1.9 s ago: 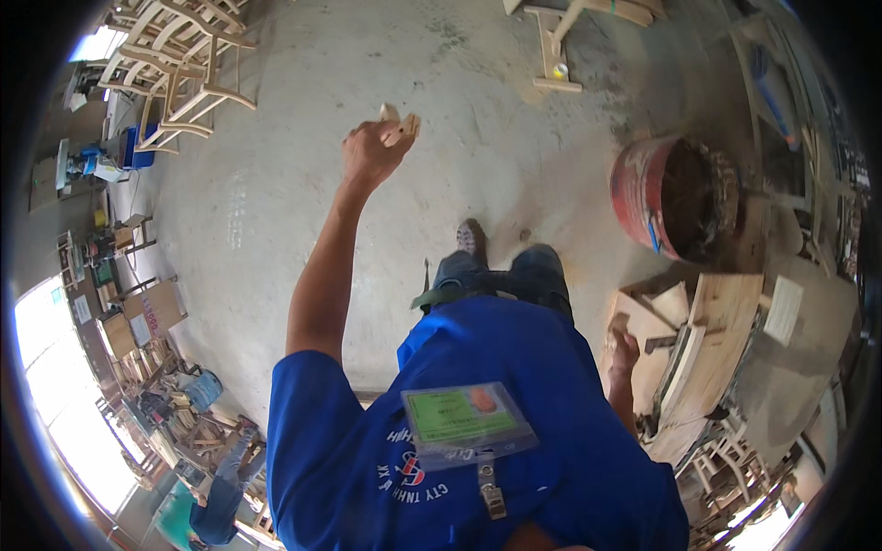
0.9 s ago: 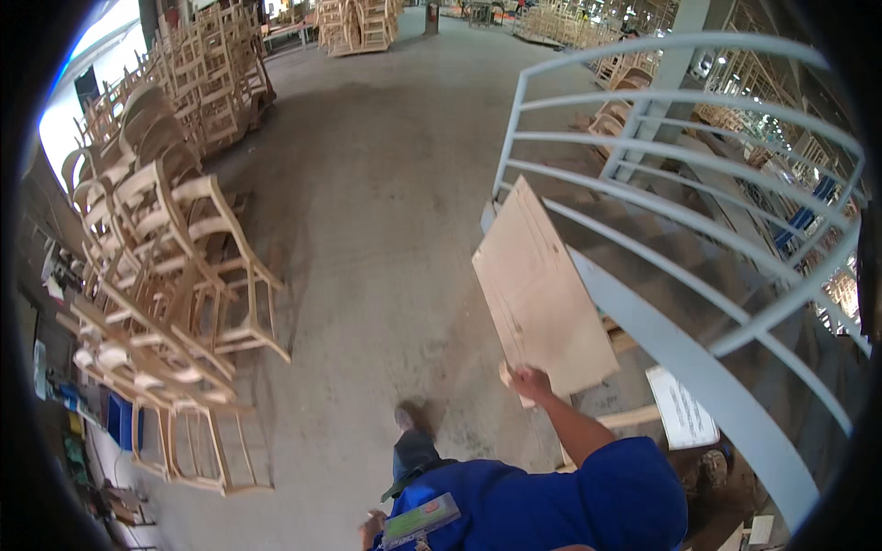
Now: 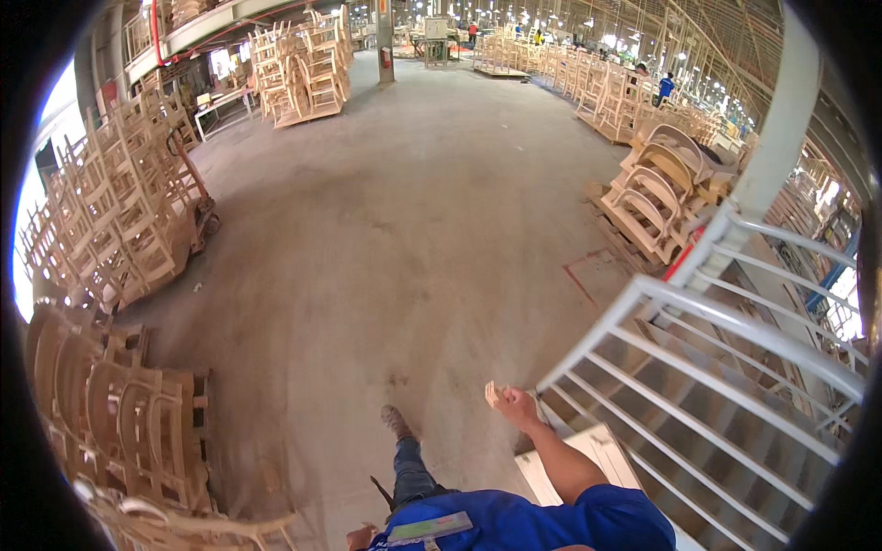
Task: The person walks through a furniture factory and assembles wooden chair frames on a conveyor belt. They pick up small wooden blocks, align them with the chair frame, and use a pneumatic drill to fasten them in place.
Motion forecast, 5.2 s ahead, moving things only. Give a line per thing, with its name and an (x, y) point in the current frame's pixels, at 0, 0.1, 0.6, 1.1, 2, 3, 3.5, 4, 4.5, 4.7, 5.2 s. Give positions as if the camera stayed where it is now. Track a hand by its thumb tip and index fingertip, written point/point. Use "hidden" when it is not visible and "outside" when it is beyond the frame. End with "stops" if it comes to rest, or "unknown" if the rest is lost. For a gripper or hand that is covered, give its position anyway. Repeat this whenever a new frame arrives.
small bunch of wooden corner blocks: (387, 476) (375, 429) (348, 240) (371, 210) (408, 118) (434, 82) (438, 78) (454, 64) (455, 65) (457, 61) (457, 56)
stack of grooved wooden corner blocks: (492, 395) (490, 353) (517, 331) (475, 168) (479, 125) (484, 91) (484, 80) (489, 79) (490, 65) (489, 67) (486, 61)
left hand: (372, 514)/(372, 523) (364, 468)/(365, 480) (354, 227)/(351, 243) (380, 202)/(373, 214) (412, 116)/(408, 121) (439, 80)/(435, 84) (441, 77)/(438, 81) (457, 64)/(454, 66) (457, 64)/(455, 66) (459, 60)/(457, 62) (459, 56)/(457, 57)
right hand: (495, 400)/(508, 408) (489, 354)/(499, 364) (509, 335)/(517, 339) (474, 168)/(479, 171) (477, 124)/(479, 127) (481, 91)/(482, 93) (482, 80)/(483, 81) (488, 78)/(489, 79) (488, 65)/(489, 66) (488, 67)/(489, 68) (485, 61)/(485, 62)

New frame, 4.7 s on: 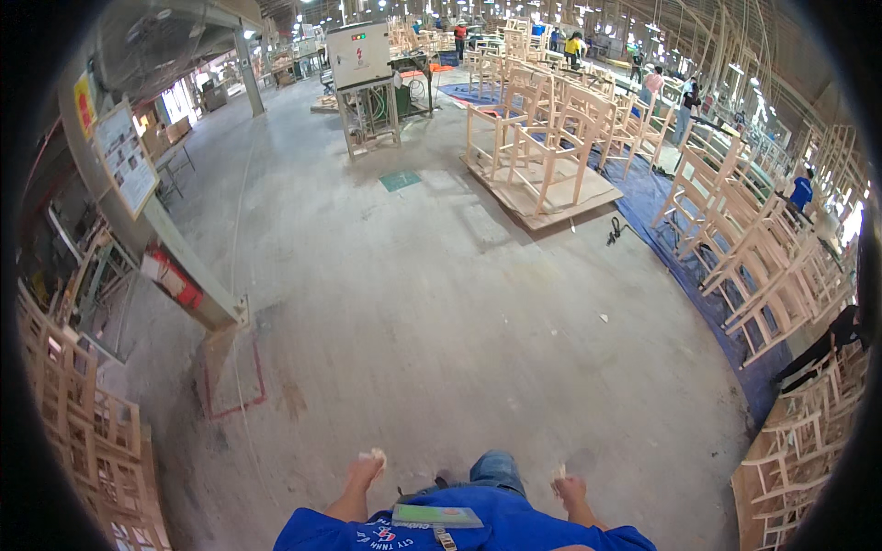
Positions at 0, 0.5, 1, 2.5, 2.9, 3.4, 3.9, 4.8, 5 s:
small bunch of wooden corner blocks: (375, 459) (383, 300) (387, 197) (424, 83) (437, 72) (447, 62) (434, 63) (426, 57) (428, 58)
stack of grooved wooden corner blocks: (561, 477) (531, 296) (496, 196) (477, 86) (469, 68) (482, 68) (463, 54) (455, 47) (457, 43)
left hand: (385, 458)/(377, 466) (391, 293)/(382, 307) (392, 191)/(390, 201) (427, 81)/(425, 85) (439, 70)/(438, 73) (449, 60)/(448, 63) (436, 62)/(435, 64) (428, 56)/(426, 59) (430, 57)/(430, 59)
right hand: (554, 481)/(556, 483) (528, 298)/(530, 305) (496, 197)/(500, 198) (475, 86)/(477, 88) (469, 68)/(470, 69) (480, 68)/(482, 69) (463, 54)/(464, 54) (455, 47)/(455, 48) (457, 43)/(458, 43)

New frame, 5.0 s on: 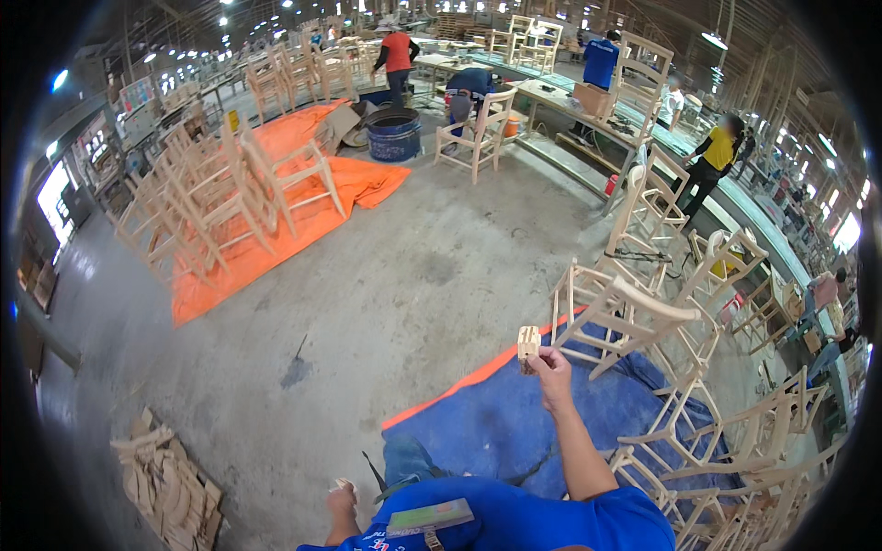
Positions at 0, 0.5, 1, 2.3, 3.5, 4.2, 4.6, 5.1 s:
small bunch of wooden corner blocks: (345, 488) (376, 279) (404, 190) (380, 126) (416, 79) (429, 67) (436, 63) (466, 60)
stack of grooved wooden corner blocks: (528, 346) (555, 252) (522, 182) (430, 89) (453, 63) (461, 68) (461, 64) (487, 67)
left hand: (353, 481)/(356, 492) (385, 271)/(376, 288) (413, 186)/(408, 195) (386, 124)/(383, 129) (418, 78)/(417, 81) (430, 68)/(428, 69) (436, 63)/(435, 64) (464, 61)/(464, 61)
right hand: (531, 355)/(532, 352) (554, 255)/(555, 256) (524, 183)/(525, 184) (431, 89)/(432, 90) (454, 63)/(454, 63) (461, 68)/(462, 69) (460, 64)/(461, 65) (486, 67)/(487, 68)

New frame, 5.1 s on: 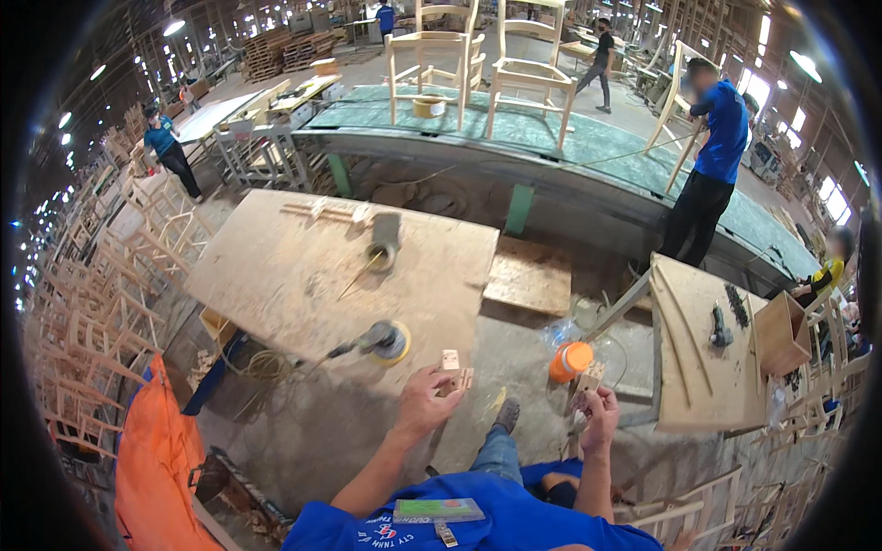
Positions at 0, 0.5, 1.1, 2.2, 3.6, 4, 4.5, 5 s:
small bunch of wooden corner blocks: (456, 369) (470, 279) (443, 247) (448, 212) (318, 241) (326, 230) stops
stack of grooved wooden corner blocks: (588, 384) (613, 285) (554, 189) (510, 114) (366, 105) (364, 51) (313, 132) (288, 155)
left hand: (462, 392)/(452, 379) (483, 289)/(472, 286) (458, 250)/(446, 249) (464, 202)/(453, 211) (319, 223)/(314, 238) (323, 220)/(317, 228) (318, 217)/(313, 227) (325, 189)/(322, 195)
right hand: (591, 392)/(591, 388) (617, 293)/(616, 291) (559, 195)/(558, 195) (515, 115)/(514, 117) (369, 103)/(370, 104) (363, 50)/(363, 51) (312, 133)/(316, 135) (294, 152)/(294, 154)

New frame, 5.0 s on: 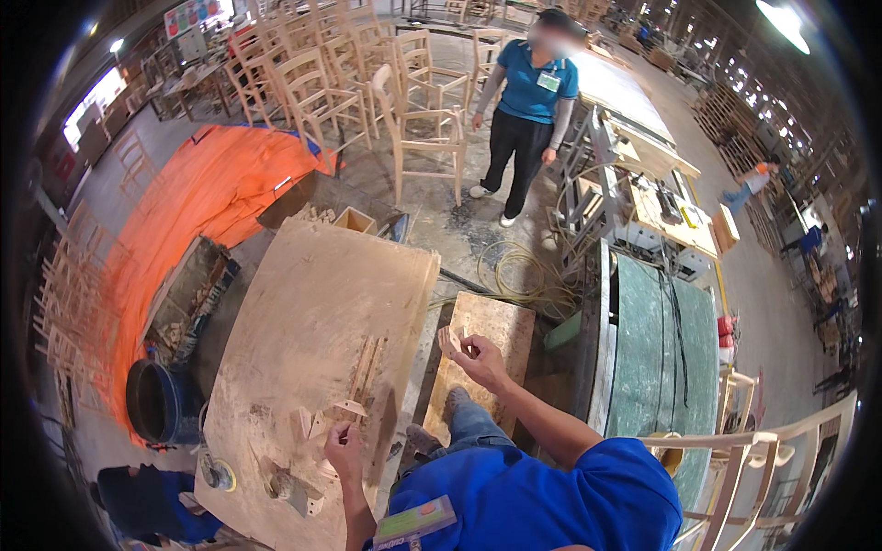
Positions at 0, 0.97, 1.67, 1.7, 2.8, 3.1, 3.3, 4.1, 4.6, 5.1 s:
stack of grooved wooden corner blocks: (451, 342) (375, 316) stops
left hand: (352, 429)/(349, 423) (367, 448)/(363, 450) (411, 400)/(411, 396) (420, 396)/(420, 392) (643, 463)/(640, 454) (589, 443)/(584, 436) (584, 431)/(579, 426) (554, 414)/(545, 413) (552, 393)/(547, 398) (543, 343)/(540, 349)
right hand: (451, 354)/(462, 349) (380, 329)/(379, 316) (574, 406)/(572, 408) (591, 410)/(587, 413) outside outside (742, 521)/(755, 509) (734, 520)/(744, 515) (740, 497)/(751, 488) (607, 459)/(615, 460)

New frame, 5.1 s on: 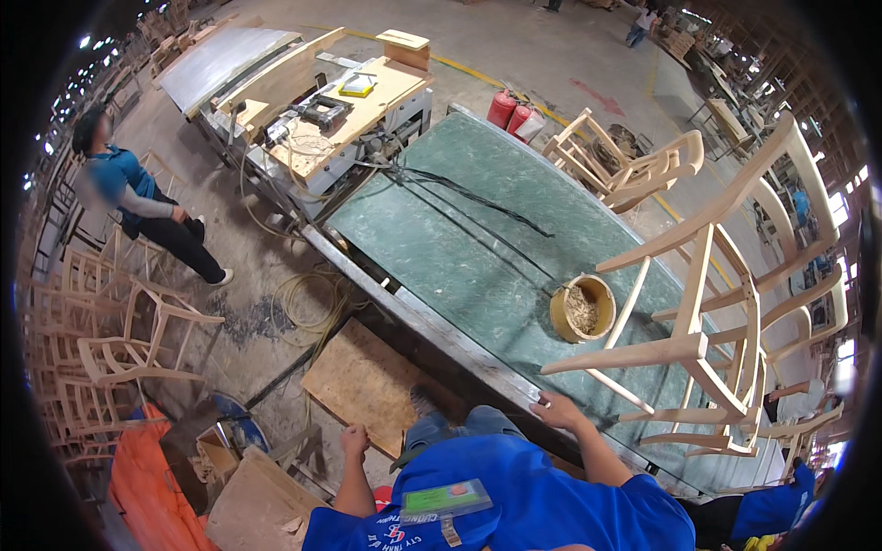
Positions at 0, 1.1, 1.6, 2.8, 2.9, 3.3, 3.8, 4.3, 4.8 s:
left hand: (365, 416)/(369, 424) (390, 333)/(391, 341) (439, 253)/(434, 253) (456, 279)/(452, 268) (459, 280)/(452, 272) (430, 286)/(425, 281) (416, 292)/(410, 288) (348, 336)/(343, 338) (411, 461)/(411, 462)
right hand: (531, 408)/(539, 389) (515, 391)/(506, 400) (521, 344)/(516, 345) (472, 331)/(491, 336) (481, 328)/(493, 335) (495, 337)/(490, 348) (498, 360)/(494, 369) (499, 244)/(498, 248) (435, 353)/(435, 349)

